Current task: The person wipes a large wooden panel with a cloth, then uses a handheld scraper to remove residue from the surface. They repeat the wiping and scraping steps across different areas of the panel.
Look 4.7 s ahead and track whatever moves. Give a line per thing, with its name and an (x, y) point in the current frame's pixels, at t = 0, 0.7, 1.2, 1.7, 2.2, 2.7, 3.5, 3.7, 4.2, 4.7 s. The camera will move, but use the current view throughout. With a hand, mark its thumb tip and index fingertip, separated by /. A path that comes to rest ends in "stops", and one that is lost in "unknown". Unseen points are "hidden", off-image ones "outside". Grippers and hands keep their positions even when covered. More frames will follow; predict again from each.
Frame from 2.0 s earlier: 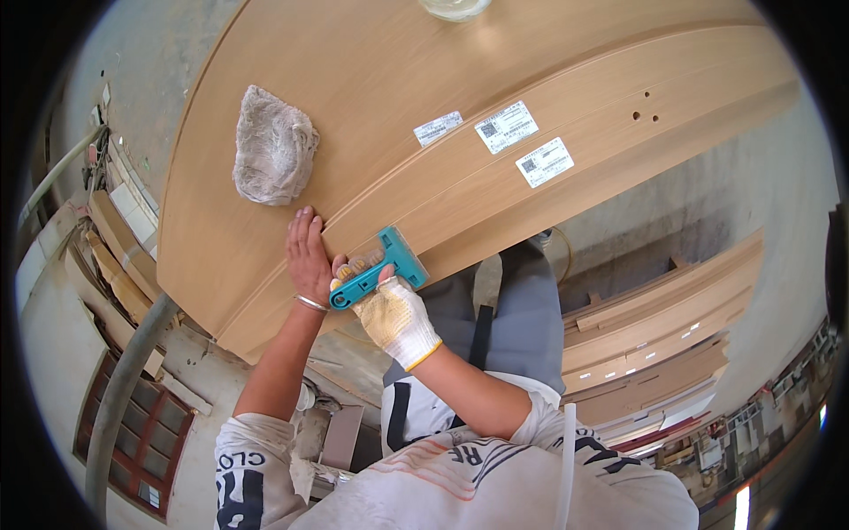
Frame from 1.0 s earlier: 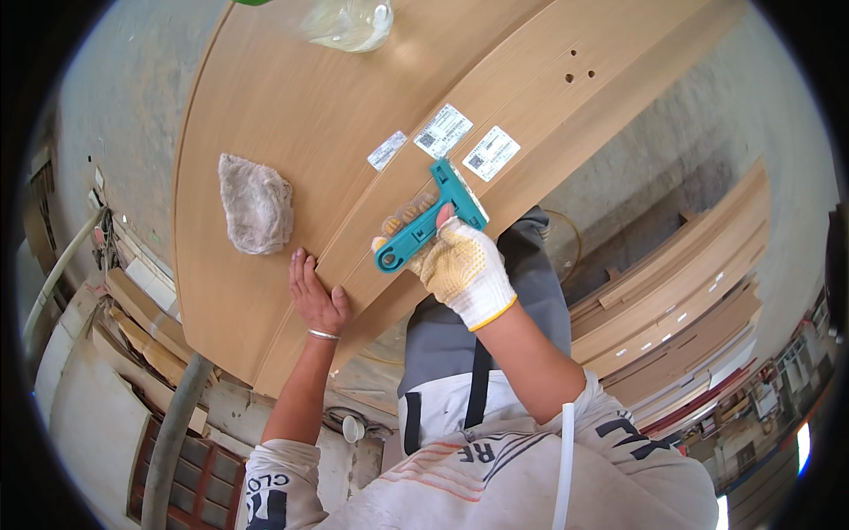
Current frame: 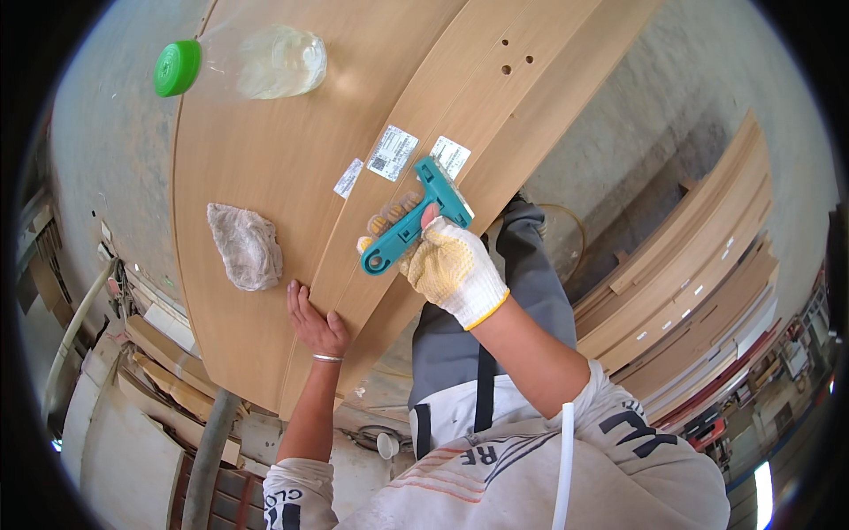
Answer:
teal handheld scraper: (417, 220) (445, 253) (450, 252) (459, 244) (462, 244) (518, 184) (463, 244) (487, 219) (462, 241) (469, 227)
right hand: (434, 205)/(411, 201) (451, 243)/(434, 241) (460, 238)/(443, 234) (465, 229)/(451, 226) (467, 229)/(456, 226) (531, 165)/(514, 159) (466, 224)/(449, 228) (501, 198)/(472, 200) (463, 223)/(443, 229) (477, 208)/(456, 213)

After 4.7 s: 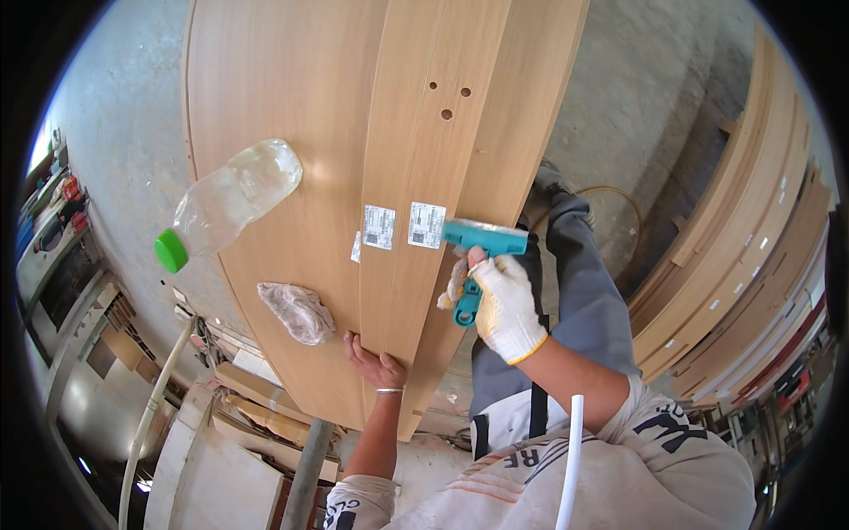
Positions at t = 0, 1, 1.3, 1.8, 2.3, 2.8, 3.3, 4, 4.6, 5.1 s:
teal handheld scraper: (478, 265) (408, 255) (422, 225) (411, 253) (413, 247) (417, 260) (421, 254) (425, 245) (454, 161) (468, 86)
right hand: (479, 246)/(464, 252) (419, 244)/(404, 243) (429, 216)/(414, 209) (423, 235)/(404, 243) (420, 226)/(408, 230) (413, 258)/(399, 256) (429, 256)/(409, 262) (431, 243)/(407, 255) (467, 146)/(431, 163) (483, 66)/(440, 83)

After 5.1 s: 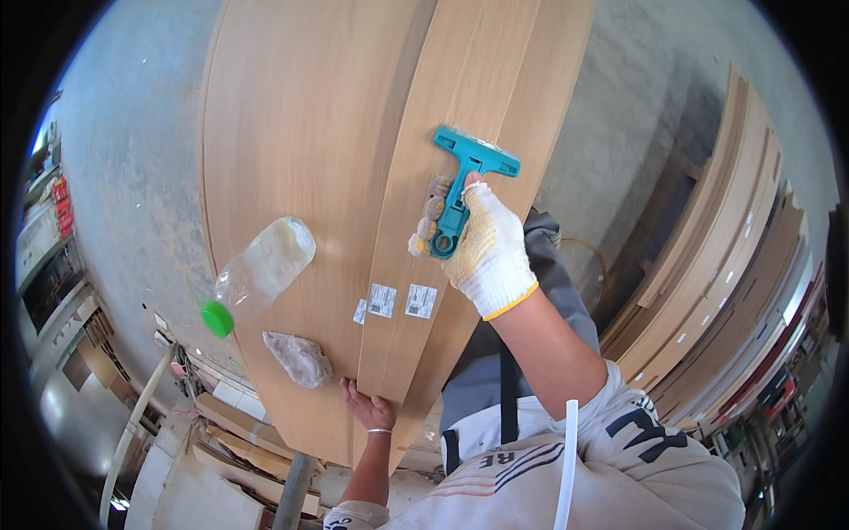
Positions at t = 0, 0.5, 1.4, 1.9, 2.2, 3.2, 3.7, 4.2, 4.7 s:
teal handheld scraper: (464, 188) (473, 147) (491, 68) (509, 20) outside outside outside outside hidden
left hand: (375, 392)/(348, 379) (401, 249)/(346, 231) (424, 151)/(379, 135) (425, 152)/(381, 138) (428, 150)/(382, 140) (429, 158)/(383, 148) (429, 165)/(379, 158) (427, 174)/(377, 168) (429, 179)/(381, 169)
right hand: (477, 171)/(442, 184) (489, 134)/(452, 148) (503, 63)/(470, 70) (522, 13)/(487, 20) outside outside outside outside unknown

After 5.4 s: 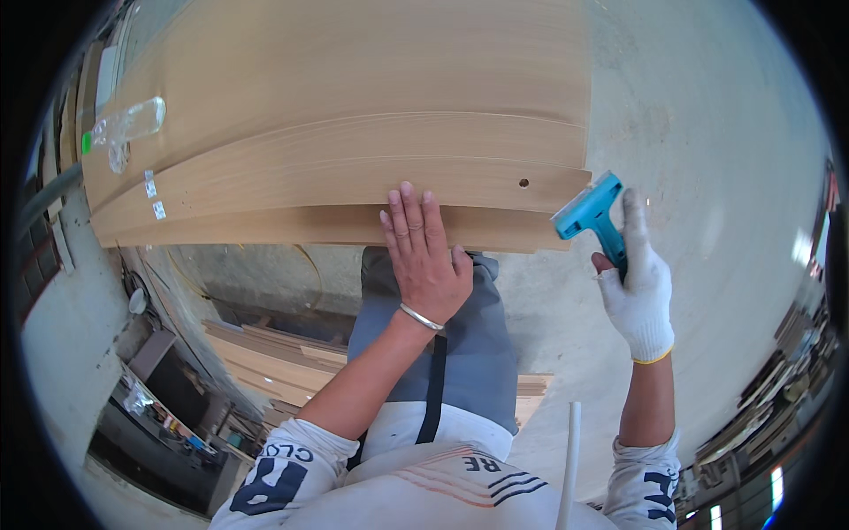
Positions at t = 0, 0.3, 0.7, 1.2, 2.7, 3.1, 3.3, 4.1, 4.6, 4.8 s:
teal handheld scraper: (600, 223) (532, 197) (511, 197) (467, 188) (323, 186) (265, 199) (244, 203) (175, 228) (306, 293) (302, 287)
left hand: (454, 247)/(429, 189) (490, 290)/(492, 242) (601, 284)/(609, 251) (594, 261)/(605, 243) (638, 252)/(648, 228) (639, 253)/(653, 220) (639, 256)/(654, 226) (489, 299)/(498, 277) (218, 222)/(193, 214) (233, 196)/(213, 186)
right hand: (603, 257)/(617, 202) (593, 237)/(551, 204) (583, 225)/(545, 202) (557, 216)/(512, 189) (427, 178)/(381, 174) (357, 180)/(323, 177) (325, 182)/(299, 176) (230, 206)/(217, 203) (368, 283)/(360, 265) (369, 287)/(356, 264)

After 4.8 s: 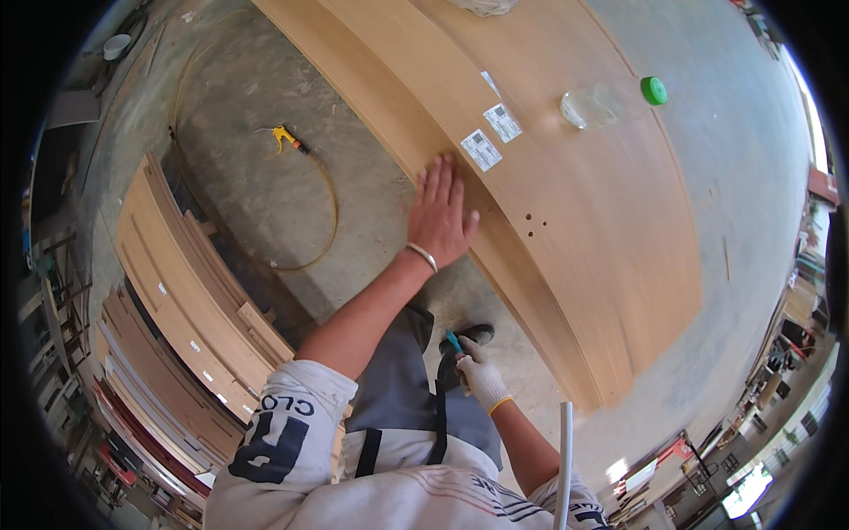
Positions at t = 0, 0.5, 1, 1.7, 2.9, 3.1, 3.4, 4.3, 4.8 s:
teal handheld scraper: (455, 344) (442, 388) (485, 224) (640, 157) stops
whitish cloth rag: (483, 5) (483, 5) (483, 5) (483, 5) (513, 47) (535, 90) (477, 168) (462, 290) (515, 274)
clear plastic bottle with green cap: (608, 103) (608, 103) (608, 103) (608, 103) (608, 103) (608, 103) (608, 103) (597, 105) (660, 144)
left hand: (474, 221)/(464, 183) (489, 309)/(508, 296) (293, 304)/(293, 302) (251, 266)/(257, 261) outside outside (403, 203)/(471, 192) (562, 140)/(571, 112) (576, 136)/(603, 157)
right hand: (459, 362)/(456, 337) (459, 398)/(454, 374) (480, 244)/(478, 247) (570, 186)/(596, 187) (613, 99)/(569, 47) (568, 112)/(566, 82) (471, 189)/(475, 164) (480, 333)/(497, 307) (531, 287)/(544, 280)

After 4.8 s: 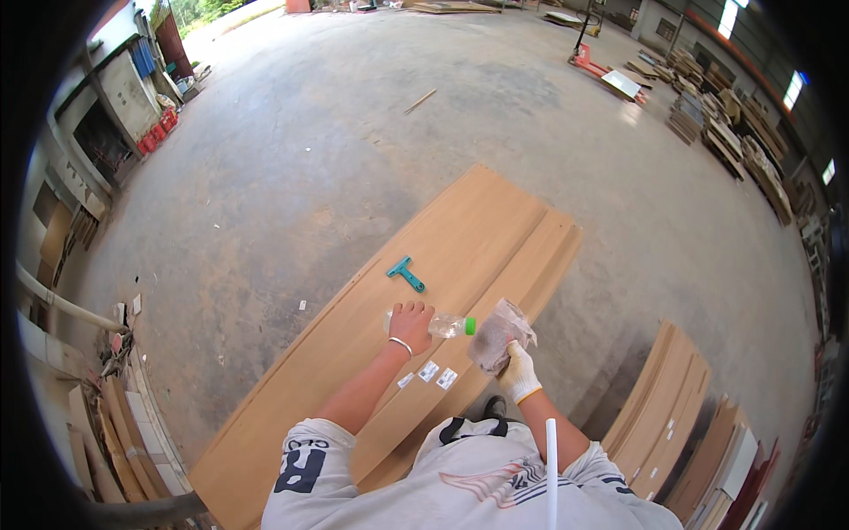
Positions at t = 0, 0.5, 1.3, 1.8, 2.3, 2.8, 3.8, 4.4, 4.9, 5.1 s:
whitish cloth rag: (501, 335) (498, 318) (483, 320) (502, 365) (457, 356) (505, 293) (550, 228) (516, 286) (468, 369) (496, 339)
clear plastic bottle with green cap: (432, 325) (440, 311) (424, 310) (375, 333) (390, 322) stops
left hand: (422, 334)/(427, 316) (432, 307)/(438, 301) (409, 315)/(416, 304) (376, 345)/(355, 336) (407, 382)/(391, 377) (402, 386)/(388, 384) (402, 384)/(387, 383) (399, 386)/(383, 386) (406, 385)/(392, 381) (406, 388)/(392, 384)
right hand: (506, 340)/(501, 330) (517, 317)/(501, 308) (509, 313)/(486, 306) (526, 351)/(510, 349) (474, 357)/(466, 334) (522, 278)/(518, 264) (545, 236)/(546, 225) (534, 275)/(531, 258) (493, 352)/(483, 336) (509, 331)/(502, 312)

